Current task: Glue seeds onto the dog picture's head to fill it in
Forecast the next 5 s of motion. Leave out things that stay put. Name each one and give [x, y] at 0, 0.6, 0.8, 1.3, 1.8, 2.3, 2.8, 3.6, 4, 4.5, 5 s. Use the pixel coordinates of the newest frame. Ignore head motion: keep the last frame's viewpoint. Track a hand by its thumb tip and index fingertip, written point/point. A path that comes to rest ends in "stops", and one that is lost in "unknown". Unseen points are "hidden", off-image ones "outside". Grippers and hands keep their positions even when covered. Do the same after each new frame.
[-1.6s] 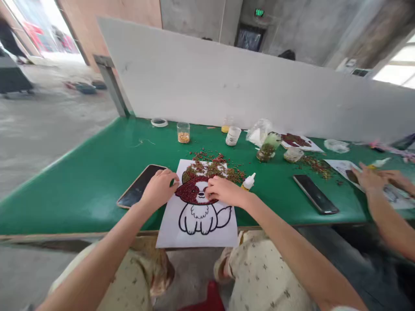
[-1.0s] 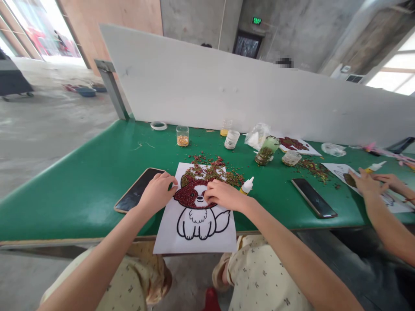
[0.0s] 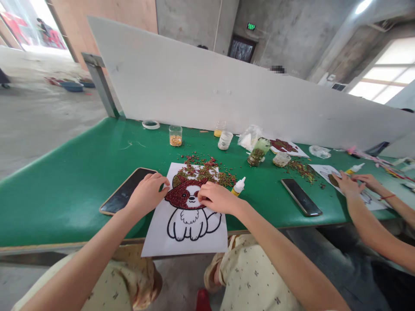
small white glue bottle with yellow label: [238, 187] [238, 187] [238, 187] [238, 187] [238, 187] [238, 187] [238, 187] [203, 172] [199, 177] [194, 181] [195, 186]
left hand: [168, 186]/[168, 188] [167, 186]/[169, 188] [167, 185]/[169, 188] [168, 186]/[169, 188] [168, 178]/[163, 188] [173, 180]/[173, 160] [170, 168]/[160, 148] [200, 180]/[205, 166] [205, 185]/[202, 179] [201, 187]/[199, 185] [199, 192]/[200, 188]
right hand: [202, 201]/[202, 204] [202, 202]/[202, 206] [202, 201]/[202, 205] [201, 201]/[202, 204] [219, 179]/[208, 178] [263, 159]/[275, 138] [241, 197]/[237, 176] [196, 176]/[203, 172] [193, 199]/[189, 172] [187, 194]/[186, 180] [186, 198]/[187, 183]

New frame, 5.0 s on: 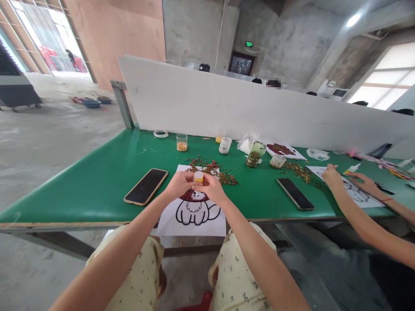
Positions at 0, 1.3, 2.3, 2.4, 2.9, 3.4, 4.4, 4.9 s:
right hand: [191, 187]/[192, 178] [191, 190]/[190, 182] [191, 190]/[191, 186] [191, 190]/[191, 185] [191, 189]/[192, 186] [192, 182]/[190, 173] [193, 188]/[193, 168] [191, 191]/[190, 178]

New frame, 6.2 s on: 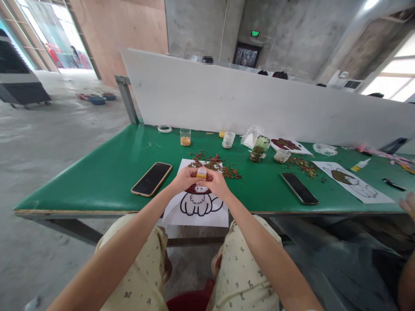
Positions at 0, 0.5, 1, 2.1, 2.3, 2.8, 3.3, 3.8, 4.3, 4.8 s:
left hand: [206, 180]/[207, 178] [208, 180]/[207, 180] [210, 181]/[210, 180] [212, 180]/[213, 179] [213, 179]/[213, 179] [211, 179]/[213, 177] [210, 179]/[212, 175] [209, 178]/[209, 175] [209, 179]/[210, 177] [211, 175]/[210, 170]
right hand: [197, 184]/[196, 174] [198, 184]/[198, 173] [201, 185]/[201, 175] [204, 185]/[202, 171] [204, 184]/[203, 171] [204, 184]/[203, 171] [203, 184]/[201, 169] [202, 184]/[201, 168] [202, 185]/[200, 167] [220, 164]/[215, 168]

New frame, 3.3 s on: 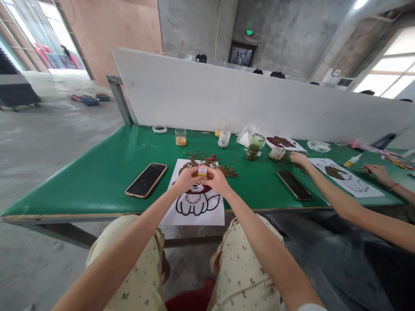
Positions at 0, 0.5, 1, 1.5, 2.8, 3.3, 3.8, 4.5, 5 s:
small white glue bottle with yellow label: [202, 173] [201, 172] [201, 173] [202, 171] [249, 166] [246, 164] stops
left hand: [205, 178]/[207, 175] [204, 178]/[205, 175] [204, 179]/[205, 176] [206, 175]/[204, 170] [186, 165]/[191, 149] [185, 168]/[191, 153] [182, 174]/[190, 176] [182, 175]/[186, 176] [181, 176]/[185, 177]
right hand: [198, 184]/[196, 169] [197, 184]/[195, 168] [197, 185]/[195, 167] [214, 163]/[210, 168] [244, 167]/[249, 165] [241, 168]/[246, 164] [226, 171]/[227, 173] [203, 186]/[203, 190] [205, 185]/[203, 189]

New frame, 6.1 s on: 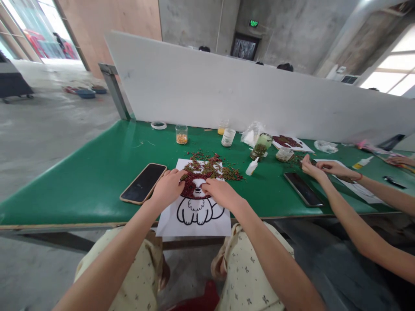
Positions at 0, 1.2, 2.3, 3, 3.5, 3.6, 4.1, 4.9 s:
left hand: [183, 181]/[187, 174] [184, 181]/[188, 170] [188, 180]/[188, 171] [199, 185]/[204, 179] [206, 184]/[204, 190] [207, 185]/[204, 192] [205, 181]/[202, 185] [169, 158]/[172, 164]
right hand: [209, 191]/[208, 195] [207, 189]/[206, 193] [211, 191]/[208, 196] [211, 179]/[209, 183] [209, 182]/[205, 186] [209, 180]/[206, 185] [227, 164]/[221, 179] [242, 156]/[239, 164]

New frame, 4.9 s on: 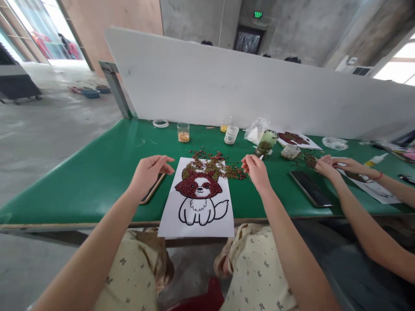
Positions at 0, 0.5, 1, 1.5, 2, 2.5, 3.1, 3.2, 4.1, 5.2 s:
left hand: [169, 157]/[173, 162] [162, 168]/[160, 170] [168, 171]/[158, 178] [170, 169]/[158, 180] [165, 170]/[161, 177] [166, 170]/[162, 177] [166, 170]/[160, 178] [165, 170]/[160, 179] [166, 170]/[162, 178] [166, 171]/[160, 181]
right hand: [246, 154]/[243, 163] [239, 158]/[236, 163] [230, 168]/[229, 171] [233, 169]/[230, 170] [207, 184]/[206, 188] [211, 186]/[208, 191] stops

